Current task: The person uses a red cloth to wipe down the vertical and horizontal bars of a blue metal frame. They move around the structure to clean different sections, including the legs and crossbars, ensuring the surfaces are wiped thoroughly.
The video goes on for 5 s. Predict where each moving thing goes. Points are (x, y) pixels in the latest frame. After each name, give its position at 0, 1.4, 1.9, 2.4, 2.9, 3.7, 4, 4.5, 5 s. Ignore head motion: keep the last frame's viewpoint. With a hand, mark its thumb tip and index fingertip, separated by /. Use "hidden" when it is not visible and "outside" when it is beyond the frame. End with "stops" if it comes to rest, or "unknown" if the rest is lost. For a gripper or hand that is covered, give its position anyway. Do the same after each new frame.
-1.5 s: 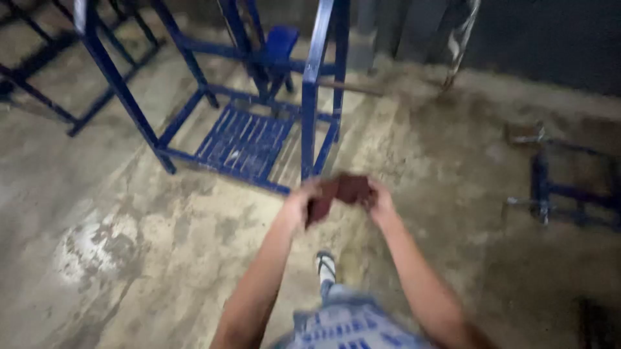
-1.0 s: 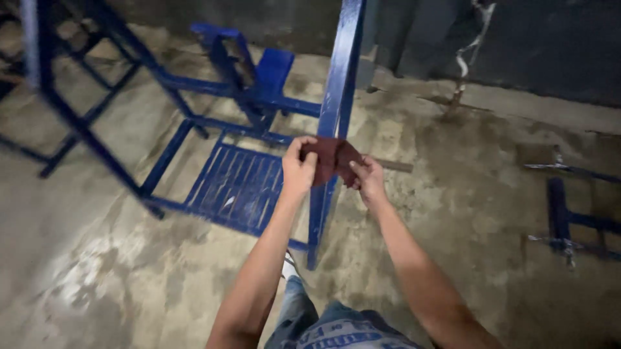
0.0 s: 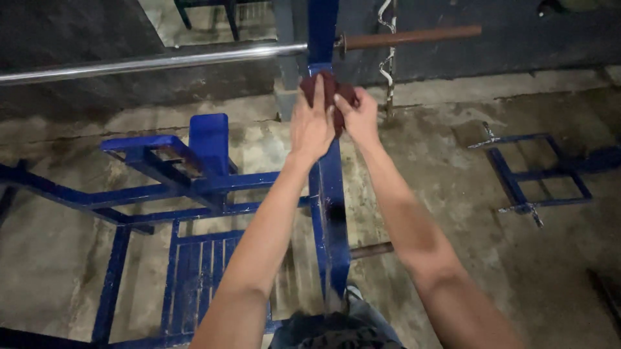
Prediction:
dark red cloth: (328, 95) (331, 121) (331, 77) (335, 115) (336, 168) (325, 153) (334, 144) (347, 234) (345, 191)
left hand: (331, 108)/(317, 74) (344, 157)/(339, 126) (341, 113)/(334, 83) (343, 142)/(336, 111) (349, 204)/(338, 172) (340, 185)/(330, 154) (345, 188)/(335, 153) (355, 277)/(348, 246) (354, 228)/(352, 193)
right hand: (337, 98)/(339, 94) (344, 147)/(340, 149) (340, 100)/(336, 100) (342, 131)/(338, 132) (345, 188)/(342, 178) (335, 172)/(330, 169) (340, 163)/(342, 168) (355, 258)/(360, 257) (350, 210)/(351, 210)

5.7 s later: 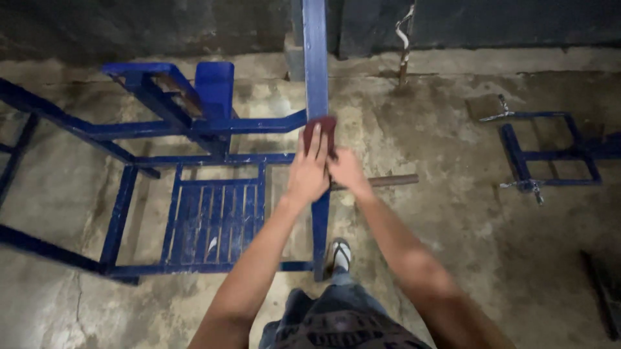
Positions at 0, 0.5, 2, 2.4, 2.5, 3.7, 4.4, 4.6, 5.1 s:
dark red cloth: (320, 134) (322, 152) (316, 189) (315, 197) (308, 197) (293, 209) (315, 185) (326, 175) (357, 167)
left hand: (324, 165)/(322, 130) (325, 187)/(324, 155) (314, 212)/(302, 189) (307, 200)/(290, 190) (301, 204)/(290, 199) (288, 195)/(295, 201) (312, 184)/(320, 181) (353, 186)/(351, 168) (400, 185)/(395, 164)
right hand: (324, 157)/(331, 159) (326, 173)/(330, 173) (330, 243)/(326, 229) (339, 212)/(340, 207) (337, 216)/(338, 213) (322, 218)/(311, 227) (351, 219)/(336, 228) (363, 213)/(347, 222) (392, 204)/(377, 212)

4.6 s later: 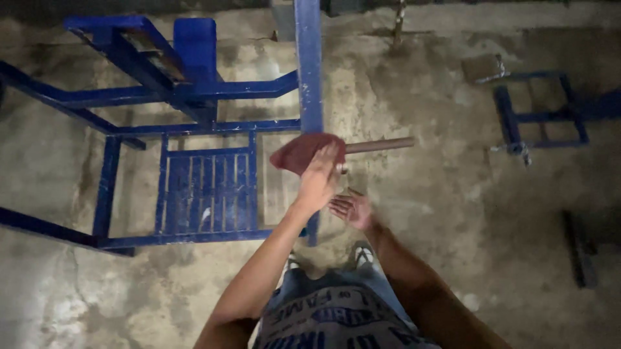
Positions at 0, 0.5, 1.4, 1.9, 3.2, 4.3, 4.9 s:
dark red cloth: (306, 154) (339, 144) (346, 140) (357, 138) (365, 148) (379, 152) (340, 157)
left hand: (334, 164)/(331, 146) (383, 160)/(377, 138) (344, 141)/(345, 120) (352, 151)/(353, 135) (346, 138)/(345, 136) (373, 147)/(371, 143) (333, 161)/(334, 152)
right hand: (350, 189)/(335, 199) (378, 178)/(364, 187) (392, 139)/(387, 135) (385, 141)/(401, 113) (367, 155)/(372, 156) (380, 157)/(380, 147) (348, 168)/(350, 166)

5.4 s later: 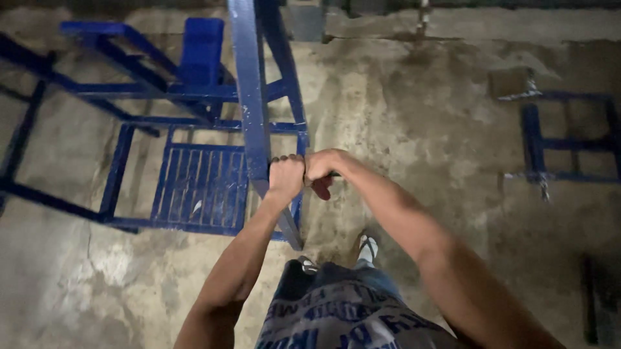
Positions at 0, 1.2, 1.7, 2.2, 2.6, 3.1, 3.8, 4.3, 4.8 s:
dark red cloth: (318, 184) (375, 93) (339, 69) (338, 74) outside outside outside outside outside
left hand: (299, 172)/(296, 166) (362, 99)/(368, 65) (326, 53)/(332, 49) (350, 51)/(340, 52) outside outside outside outside outside
right hand: (311, 185)/(316, 186) (373, 112)/(377, 102) (364, 63)/(366, 54) (340, 85)/(345, 48) outside outside outside outside outside

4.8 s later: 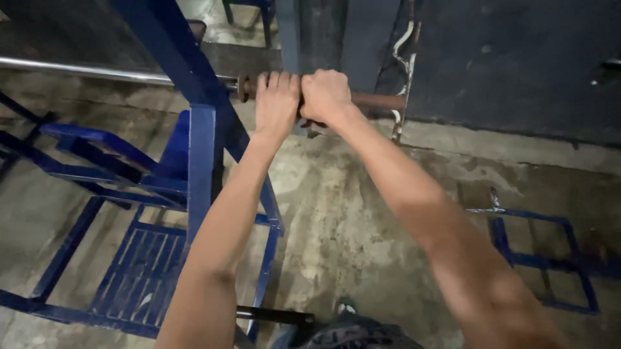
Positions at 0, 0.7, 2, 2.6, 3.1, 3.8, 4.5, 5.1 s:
dark red cloth: (303, 109) (284, 120) (311, 129) (255, 124) (315, 132) (302, 127) (282, 118) (357, 128)
left hand: (294, 90)/(294, 80) (277, 88)/(274, 76) (300, 106)/(299, 92) (247, 105)/(246, 84) (305, 107)/(304, 84) (296, 108)/(301, 84) (272, 101)/(272, 74) (348, 108)/(351, 84)
right hand: (310, 104)/(313, 92) (282, 99)/(290, 92) (318, 118)/(318, 107) (258, 111)/(257, 97) (316, 112)/(315, 96) (311, 108)/(317, 106) (289, 102)/(283, 82) (365, 111)/(362, 89)

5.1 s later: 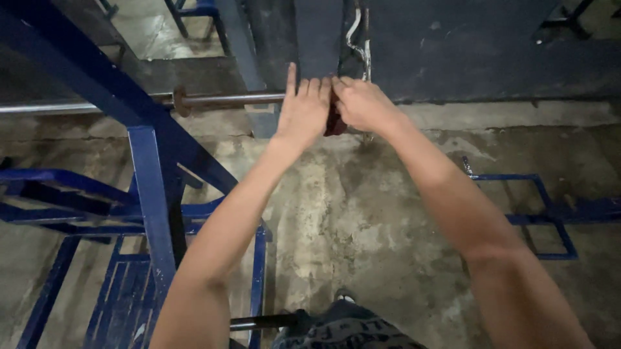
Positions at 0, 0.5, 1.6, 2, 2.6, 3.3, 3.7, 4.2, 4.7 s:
dark red cloth: (334, 118) (263, 105) (257, 112) (216, 100) (218, 84) (239, 99) (280, 88) (193, 98) (168, 163)
left hand: (322, 100)/(323, 76) (253, 93)/(252, 70) (239, 91)/(237, 67) (249, 128)/(219, 96) (202, 85)/(215, 78) (250, 127)/(236, 94) (303, 97)/(298, 65) (186, 106)/(177, 78) (138, 172)/(122, 143)
right hand: (340, 100)/(334, 79) (269, 91)/(262, 74) (252, 99)/(255, 92) (243, 104)/(228, 77) (240, 104)/(225, 74) (271, 101)/(259, 80) (316, 93)/(309, 75) (220, 95)/(209, 76) (181, 149)/(168, 135)

